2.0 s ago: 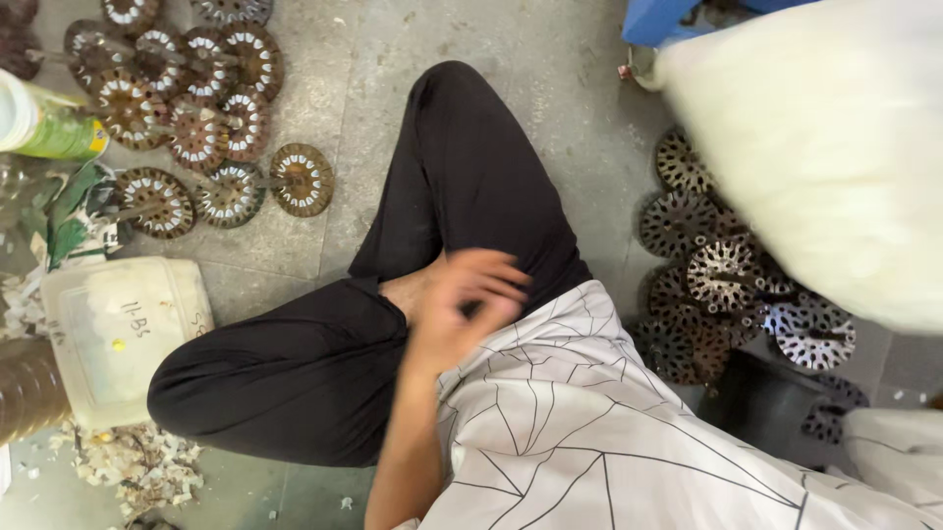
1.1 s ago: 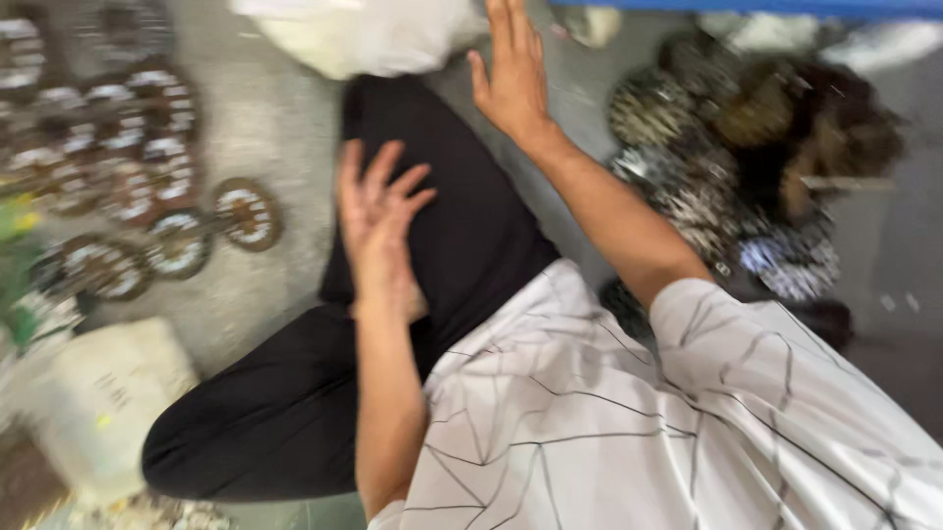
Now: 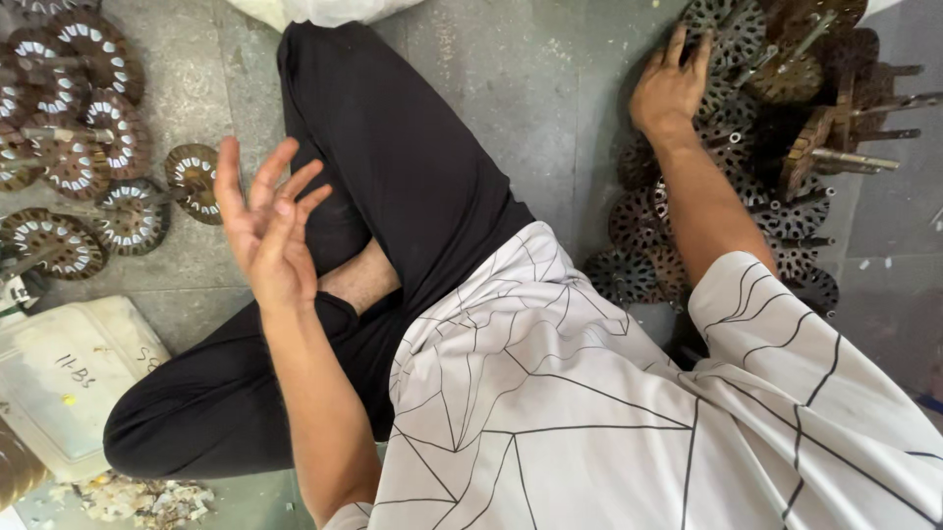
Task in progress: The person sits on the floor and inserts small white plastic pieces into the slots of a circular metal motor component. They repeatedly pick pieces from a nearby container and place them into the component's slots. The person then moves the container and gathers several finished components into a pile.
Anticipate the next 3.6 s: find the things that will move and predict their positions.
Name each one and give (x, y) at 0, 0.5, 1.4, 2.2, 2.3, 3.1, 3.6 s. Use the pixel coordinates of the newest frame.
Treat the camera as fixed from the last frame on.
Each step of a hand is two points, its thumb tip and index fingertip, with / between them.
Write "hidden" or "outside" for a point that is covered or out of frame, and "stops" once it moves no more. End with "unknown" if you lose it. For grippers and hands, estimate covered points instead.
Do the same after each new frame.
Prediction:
dark grey plastic spool: (730, 283) (730, 283) (730, 283) (730, 283) (730, 283) (730, 283) (773, 272)
bare slotted metal stator: (622, 275) (622, 275) (622, 275) (641, 144) (652, 126) (708, 187) (708, 187)
dark slotted metal stator: (644, 221) (644, 221) hidden (685, 77) (699, 63) (709, 132) (709, 132)
grey slotted metal stator: (722, 29) (808, 13) hidden hidden hidden hidden hidden
left hand: (291, 198)/(227, 142) (310, 196)/(235, 156) (280, 222)/(239, 191) (283, 209)/(263, 195) (285, 209)/(262, 190) (312, 190)/(250, 161) (308, 210)/(251, 179)
right hand: (653, 71)/(669, 37) (727, 61)/(752, 33) (678, 122)/(672, 104) (655, 142)/(640, 88) (668, 128)/(661, 65) (762, 236)/(774, 218) (818, 240)/(810, 210)

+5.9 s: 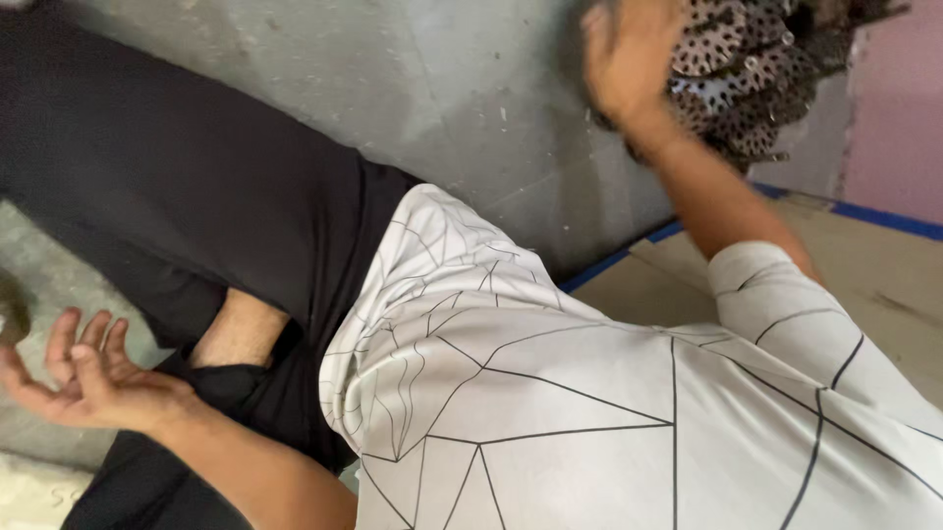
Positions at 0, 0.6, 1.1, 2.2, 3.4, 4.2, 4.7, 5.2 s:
left hand: (84, 341)/outside (73, 335)/outside (56, 336)/outside (66, 270)/(82, 165) (28, 469)/(23, 348) outside outside outside
right hand: (597, 23)/outside (617, 71)/(608, 47) (643, 74)/(629, 52) (177, 402)/(69, 364) (44, 91)/outside outside outside/(156, 526) (148, 252)/(72, 195)

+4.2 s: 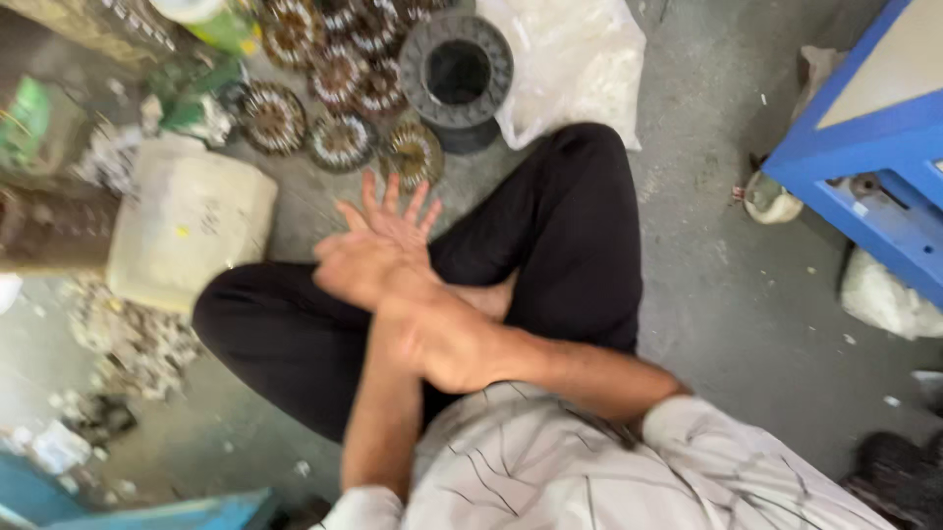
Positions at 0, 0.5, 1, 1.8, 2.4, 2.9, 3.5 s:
brass-coloured stator with white inserts: (411, 153) (411, 153) (411, 153) (415, 152) (402, 130) (398, 125) (438, 139)
left hand: (346, 197)/(376, 148) (312, 199)/(351, 141) (170, 405)/(227, 301) (394, 149)/(381, 150) (381, 127)/(380, 142) (373, 127)/(369, 145) (410, 160)/(403, 156)
right hand: (406, 343)/(361, 287) (398, 380)/(380, 360) (544, 227)/(566, 176) (697, 266)/(699, 256) (693, 312)/(704, 281) (685, 307)/(695, 276) (681, 308)/(695, 282)

